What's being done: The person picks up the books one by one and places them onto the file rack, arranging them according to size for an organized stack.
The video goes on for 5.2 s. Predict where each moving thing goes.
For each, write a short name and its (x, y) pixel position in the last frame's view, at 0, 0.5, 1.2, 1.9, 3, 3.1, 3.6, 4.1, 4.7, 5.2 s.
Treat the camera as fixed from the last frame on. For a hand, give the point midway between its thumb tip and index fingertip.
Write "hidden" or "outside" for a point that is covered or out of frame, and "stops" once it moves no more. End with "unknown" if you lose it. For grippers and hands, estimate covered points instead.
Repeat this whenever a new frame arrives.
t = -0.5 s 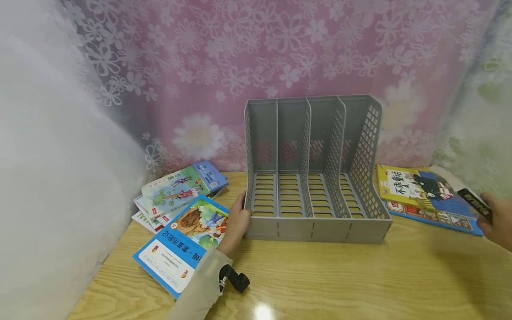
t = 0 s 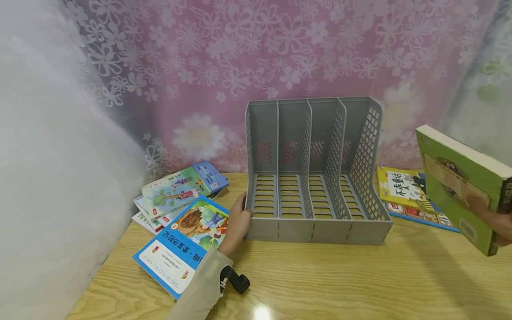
thick green book: hidden (442, 161) (399, 158) (382, 161) (367, 163) (367, 164) (363, 163) stops

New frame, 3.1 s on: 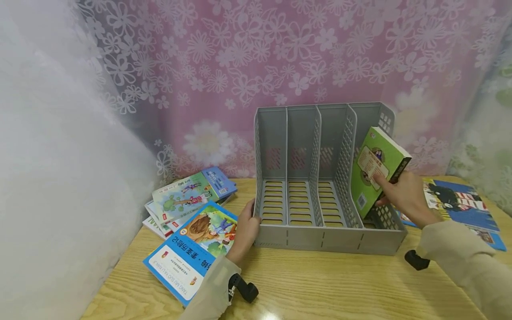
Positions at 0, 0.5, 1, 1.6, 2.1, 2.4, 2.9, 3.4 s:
yellow book with panda cartoon: (449, 200) (449, 200) (449, 200) (449, 200) (449, 200) (449, 200) (438, 199) (446, 208)
right hand: (385, 188) (380, 187) (384, 172) (382, 183) (413, 197) (436, 210) (452, 220) (446, 229)

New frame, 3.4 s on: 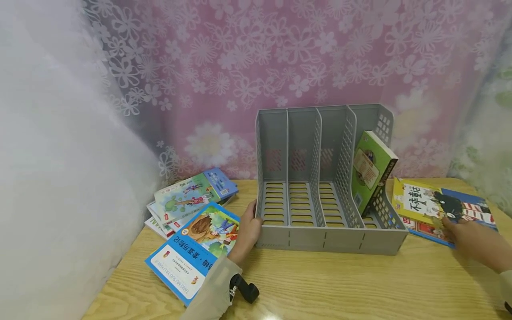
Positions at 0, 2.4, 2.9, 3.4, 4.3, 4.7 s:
yellow book with panda cartoon: (442, 205) hidden hidden (420, 169) (355, 170) (351, 164)

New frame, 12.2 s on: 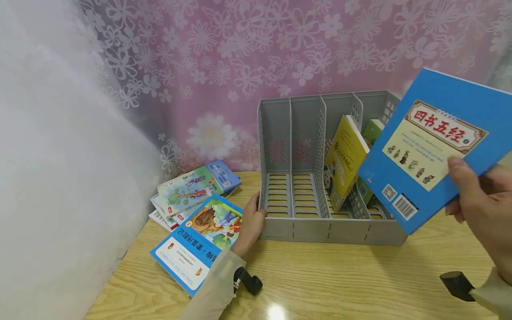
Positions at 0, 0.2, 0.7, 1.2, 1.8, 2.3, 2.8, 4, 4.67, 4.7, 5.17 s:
blue book with red title: (432, 148) (400, 152) (364, 156) (348, 171) (347, 169) stops
right hand: (455, 157) (410, 164) (367, 177) (358, 194) (351, 200) (351, 204) (349, 200) (363, 162) (365, 165) (366, 165) (381, 204)

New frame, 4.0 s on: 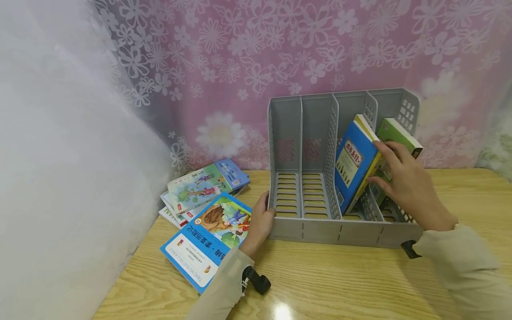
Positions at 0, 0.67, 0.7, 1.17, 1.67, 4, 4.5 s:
blue book with illustrated cover and white panel: (210, 240) (210, 240) (210, 240) (210, 240) (210, 240) (207, 235) (171, 218)
left hand: (278, 198) (278, 198) (278, 197) (278, 198) (279, 200) (233, 238) (174, 226)
right hand: (376, 162) (379, 166) (380, 166) (395, 207) (388, 216) (423, 221) (422, 219)

